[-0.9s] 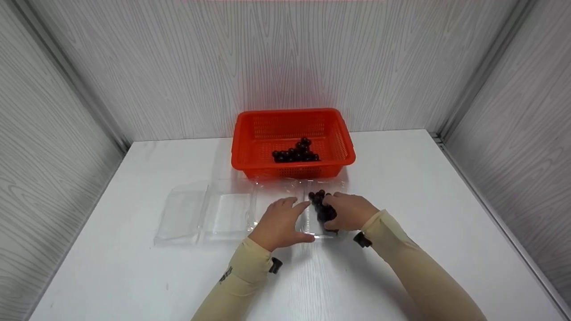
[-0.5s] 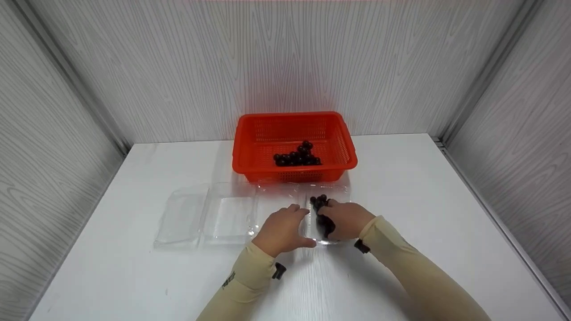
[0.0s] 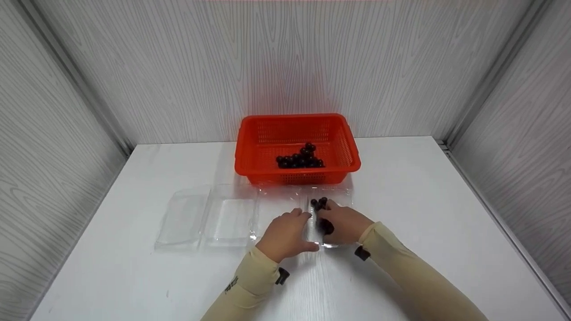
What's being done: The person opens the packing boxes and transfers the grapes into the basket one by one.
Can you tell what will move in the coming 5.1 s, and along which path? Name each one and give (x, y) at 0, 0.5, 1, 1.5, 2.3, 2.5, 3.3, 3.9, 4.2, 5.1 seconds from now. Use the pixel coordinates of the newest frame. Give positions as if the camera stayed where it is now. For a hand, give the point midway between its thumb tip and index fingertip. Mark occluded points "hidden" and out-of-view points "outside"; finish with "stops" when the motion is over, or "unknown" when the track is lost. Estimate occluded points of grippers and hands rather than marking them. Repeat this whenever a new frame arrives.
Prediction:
bunch of dark grapes: (323, 216) (323, 215) (323, 213) (325, 206) (335, 196) (338, 195) (342, 189) (345, 182) (342, 170) (337, 153)
right hand: (317, 226) (315, 227) (314, 225) (316, 210) (325, 198) (327, 196) (332, 189) (334, 179) (331, 168) (325, 150)

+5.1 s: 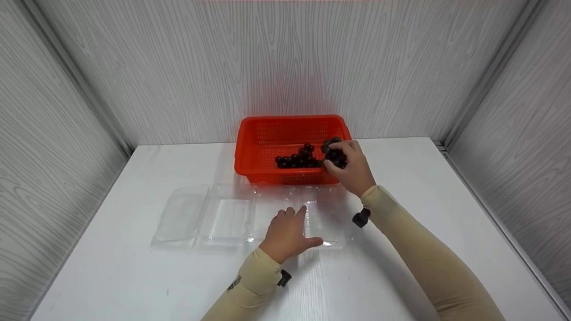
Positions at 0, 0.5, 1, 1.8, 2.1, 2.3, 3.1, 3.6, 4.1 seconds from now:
bunch of dark grapes: (335, 153) (331, 149) (323, 154) stops
clear plastic clamshell box: (302, 216) (302, 216) (302, 216) (302, 216) (302, 216) (301, 215) (307, 217) (317, 216) (311, 214)
left hand: (310, 220) (309, 219) (309, 220) (309, 219) (309, 220) (309, 220) (285, 211) (233, 218) (243, 227)
right hand: (323, 150) (320, 143) (323, 140) (321, 219) (324, 235) (324, 240) (334, 241) (342, 235) (334, 236)

